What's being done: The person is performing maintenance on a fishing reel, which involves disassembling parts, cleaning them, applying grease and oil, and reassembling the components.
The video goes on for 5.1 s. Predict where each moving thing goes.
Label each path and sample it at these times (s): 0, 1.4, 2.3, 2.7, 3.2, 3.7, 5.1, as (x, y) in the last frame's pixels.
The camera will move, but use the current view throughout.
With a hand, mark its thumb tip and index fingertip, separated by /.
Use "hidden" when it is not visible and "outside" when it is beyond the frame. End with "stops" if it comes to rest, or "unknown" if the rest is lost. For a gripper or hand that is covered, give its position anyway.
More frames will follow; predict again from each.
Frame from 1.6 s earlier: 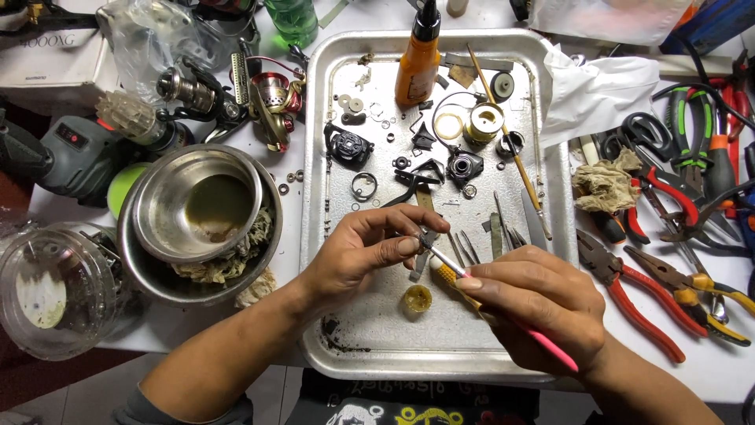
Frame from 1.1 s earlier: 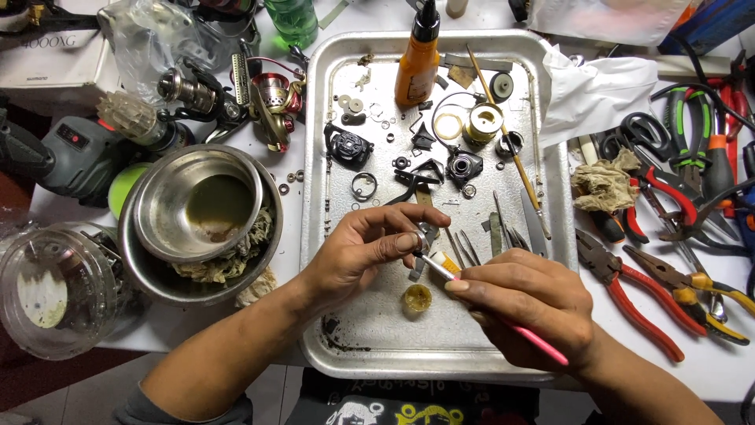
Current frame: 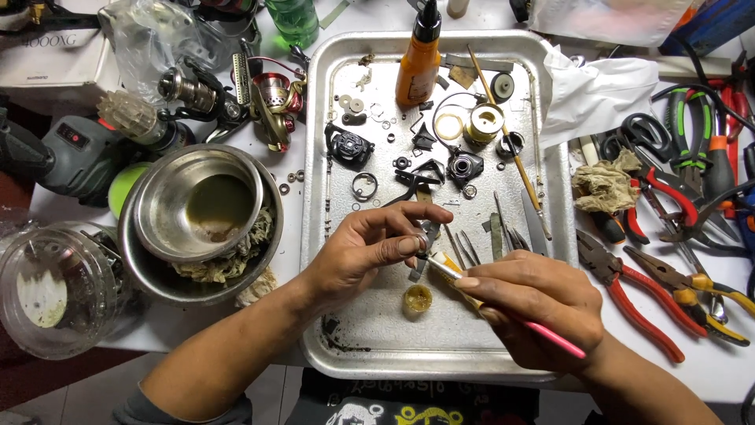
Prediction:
pink-handled brush: (507, 309) (522, 213) (517, 184) (513, 130) (492, 222) (473, 302) (465, 326)
yellow-handled screwdriver: (460, 283) (460, 283) (460, 283) (460, 283) (460, 283) (469, 268) hidden
silver metal ring: (422, 242) (412, 230) (412, 222) (408, 217) (405, 215) (410, 218) (421, 237)
left hand: (418, 247)/(417, 253) (407, 232)/(404, 223) (408, 228)/(401, 216) (403, 224)/(399, 213) (400, 221)/(393, 209) (405, 224)/(398, 212) (420, 252)/(417, 247)
right hand: (487, 308)/(467, 281) (521, 206)/(525, 189) (516, 194)/(519, 182) (514, 132)/(519, 124) (492, 203)/(486, 187) (475, 311)/(470, 284) (417, 255)/(431, 233)

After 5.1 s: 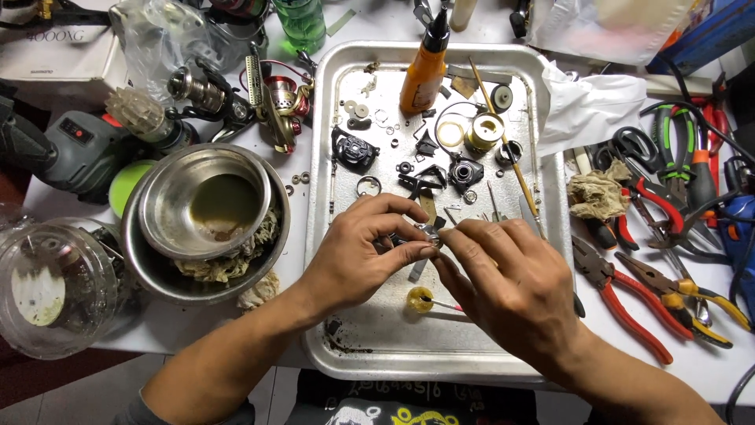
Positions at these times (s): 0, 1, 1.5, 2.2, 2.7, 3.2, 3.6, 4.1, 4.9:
black fishing reel body: (389, 241) (389, 241) (414, 227) (408, 209) (451, 238) (451, 242) (451, 243) (439, 244) (438, 252)
silver metal ring: (432, 235) (474, 213) (459, 226) (456, 230) (447, 255) (440, 256) (441, 258) (422, 259) (430, 271)
left hand: (429, 250)/(426, 246) (411, 203)/(397, 211) (411, 211)/(405, 188) (394, 200)/(395, 205) (415, 213)/(431, 194) (421, 220)/(438, 198) (425, 223)/(441, 203) (405, 210)/(426, 206) (417, 279)/(434, 214)
right hand: (429, 252)/(443, 230) (469, 220)/(482, 199) (453, 234)/(465, 215) (452, 243)/(463, 222) (445, 267)/(450, 244) (439, 266)/(445, 245) (442, 271)/(445, 248) (452, 265)/(436, 261) (443, 272)/(435, 274)

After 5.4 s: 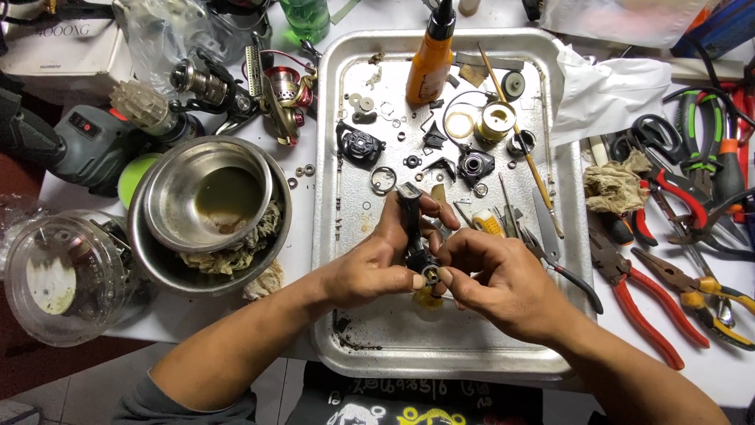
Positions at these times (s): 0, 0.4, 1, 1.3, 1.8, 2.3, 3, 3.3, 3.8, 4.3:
black fishing reel body: (416, 251) (418, 252) (423, 247) (423, 247) (402, 213) (358, 190) (317, 169) (318, 172) (322, 173) (364, 202)
silver metal ring: (431, 275) (432, 274) (435, 260) (434, 259) (407, 208) (360, 188) (326, 166) (326, 168) (333, 170) (378, 199)
small steel bearing: hidden hidden hidden hidden hidden hidden (377, 229) (377, 229) (394, 224) (421, 217)
left hand: (417, 279)/(436, 205) (419, 276)/(438, 213) (421, 264)/(448, 187) (420, 263)/(449, 187) (393, 214)/(417, 160) (347, 179)/(357, 118) (287, 149)/(292, 108) (286, 155)/(290, 110) (279, 147)/(299, 112) (352, 190)/(338, 122)
right hand: (439, 274)/(440, 274) (442, 270)/(446, 275) (450, 261)/(452, 279) (450, 259)/(452, 277) (519, 191)/(507, 194) (510, 195)/(515, 172) (397, 241)/(396, 217) (382, 224)/(393, 225) (373, 225)/(386, 224) (424, 226)/(431, 206)

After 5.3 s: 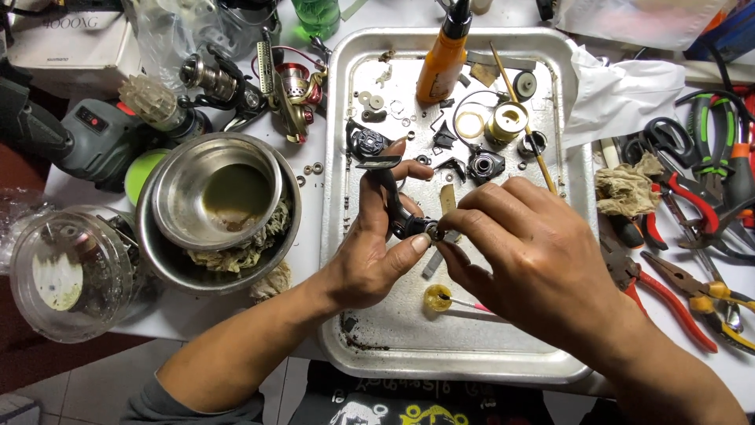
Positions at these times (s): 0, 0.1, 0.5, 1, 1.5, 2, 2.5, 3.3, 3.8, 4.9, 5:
black fishing reel body: (405, 221) (405, 221) (408, 224) (374, 192) (344, 192) (337, 194) (402, 228) (421, 242) (406, 241) (423, 243) (413, 231)
silver metal ring: hidden hidden hidden (386, 190) (362, 187) (357, 189) hidden hidden hidden hidden hidden
small steel bearing: (438, 233) (435, 233) (428, 238) (428, 233) (412, 243) (400, 250) stops
small steel bearing: (364, 257) (364, 257) (364, 257) (364, 257) (373, 264) (384, 271) (489, 244) (421, 275) (408, 263) (424, 280) (472, 230)
left hand: (420, 240)/(403, 151) (420, 242)/(406, 152) (419, 246)/(409, 152) (360, 180)/(341, 112) (324, 182)/(306, 108) (314, 180)/(304, 104) (430, 251)/(443, 203) (443, 241)/(438, 233) (426, 229)/(426, 220) (447, 253)/(452, 236) (435, 233)/(430, 221)
right hand: (436, 235)/(450, 224) (437, 237)/(448, 228) (431, 245)/(443, 232) (422, 240)/(436, 236) (342, 285)/(349, 281) (380, 281)/(380, 271) (501, 250)/(490, 234) (474, 258)/(474, 220) (486, 259)/(473, 226) (455, 249)/(455, 231) (468, 239)/(477, 215)

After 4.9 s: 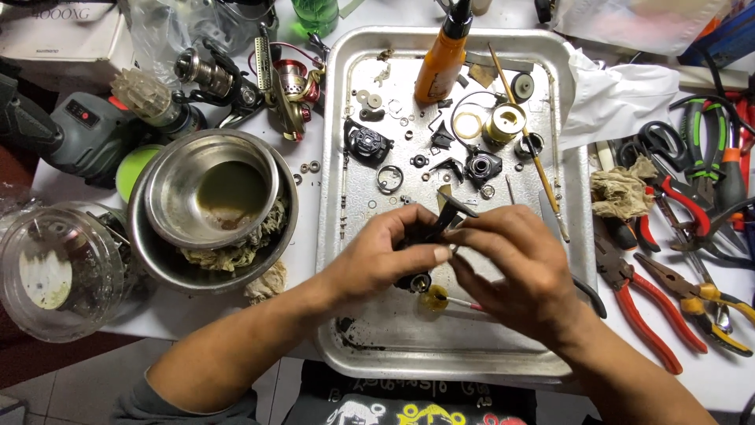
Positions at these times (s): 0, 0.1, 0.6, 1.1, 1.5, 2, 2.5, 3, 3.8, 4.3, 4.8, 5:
black fishing reel body: (421, 246) (411, 233) (404, 223) (410, 219) (407, 233) (391, 240) (376, 245) (381, 252) (392, 290) stops
orange oil bottle: (442, 63) (442, 63) (442, 63) (442, 63) (442, 63) (442, 63) (442, 63) (442, 63) (442, 63) (443, 57) (506, 83) (512, 151)
small steel bearing: (421, 282) (471, 233) (490, 216) (488, 217) (496, 211) (540, 193) (562, 190) (505, 226) (466, 219) (425, 200) (423, 205) (428, 209)
left hand: (446, 256)/(450, 239) (434, 236)/(428, 223) (418, 214)/(425, 194) (417, 214)/(406, 212) (414, 231)/(418, 220) (386, 239)/(392, 226) (382, 276)/(391, 249) (380, 289)/(388, 264) (461, 224)/(453, 214) (424, 206)/(421, 198) (419, 206)/(418, 202) (427, 210)/(424, 209)
right hand: (454, 252)/(453, 234) (466, 242)/(476, 219) (485, 227)/(492, 205) (483, 227)/(486, 207) (493, 223)/(497, 200) (531, 203)/(540, 184) (551, 201)/(564, 182) (499, 241)/(505, 215) (467, 233)/(464, 201) (435, 87)/(451, 36) (485, 101)/(505, 61) (522, 159)/(527, 119)

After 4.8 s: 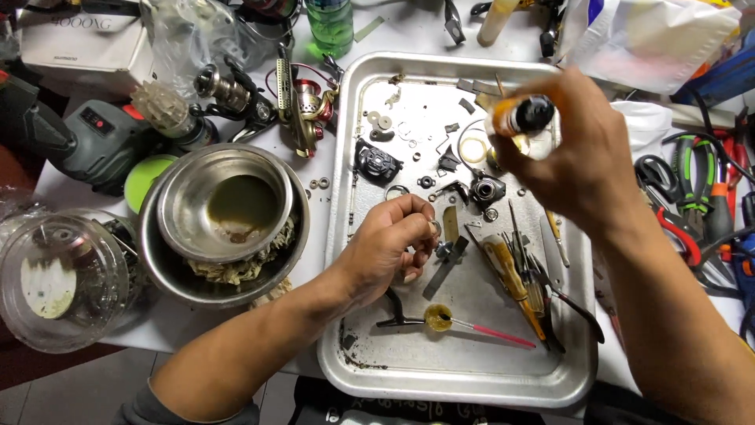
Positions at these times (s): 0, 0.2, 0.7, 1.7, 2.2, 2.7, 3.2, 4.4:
orange oil bottle: (519, 117) (521, 180) (525, 203) (541, 201) (545, 140) (451, 79) stops
small steel bearing: (435, 228) (440, 232) (440, 236) (440, 239) (438, 236) (437, 233) (439, 235) (449, 244)
left hand: (431, 229)/(429, 225) (438, 232)/(435, 231) (432, 236)/(434, 232) (436, 241)/(435, 237) (430, 238)/(434, 235) (432, 234)/(431, 230) (430, 236)/(433, 231) (442, 249)/(445, 244)
right hand: (498, 132)/(519, 97) (529, 187)/(537, 151) (534, 201)/(535, 173) (545, 205)/(537, 172) (512, 168)/(532, 139) (439, 95)/(447, 71) (490, 159)/(501, 132) (505, 264)/(492, 206)

